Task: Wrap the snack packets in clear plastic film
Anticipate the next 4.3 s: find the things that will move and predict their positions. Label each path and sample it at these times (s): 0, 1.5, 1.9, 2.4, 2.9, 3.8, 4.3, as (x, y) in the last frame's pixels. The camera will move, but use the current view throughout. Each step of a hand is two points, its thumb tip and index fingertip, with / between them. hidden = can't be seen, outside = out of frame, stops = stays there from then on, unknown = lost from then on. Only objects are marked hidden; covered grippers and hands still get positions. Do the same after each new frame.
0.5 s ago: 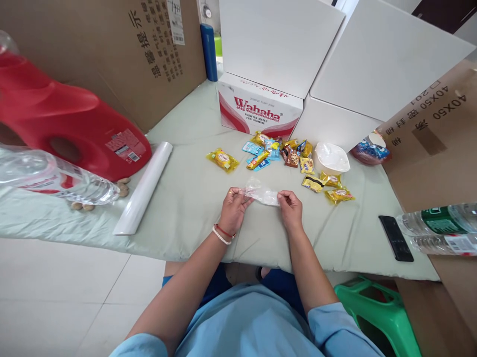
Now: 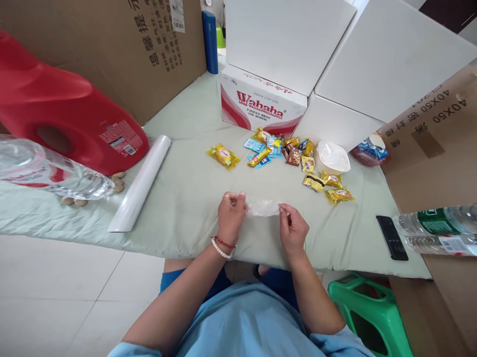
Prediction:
clear plastic film sheet: (262, 207) (266, 216) (276, 220) (269, 217) (268, 216) (275, 214) (273, 217)
left hand: (248, 191)/(243, 200) (251, 209)/(250, 219) (252, 209)/(247, 212) (249, 202)/(241, 204) (245, 194)/(245, 198) (236, 185)/(237, 188) (239, 186)/(236, 174)
right hand: (282, 212)/(278, 208) (288, 219)/(286, 219) (311, 214)/(312, 213) (265, 210)/(264, 200) (274, 210)/(271, 208) (297, 255)/(291, 251) (249, 263)/(245, 240)

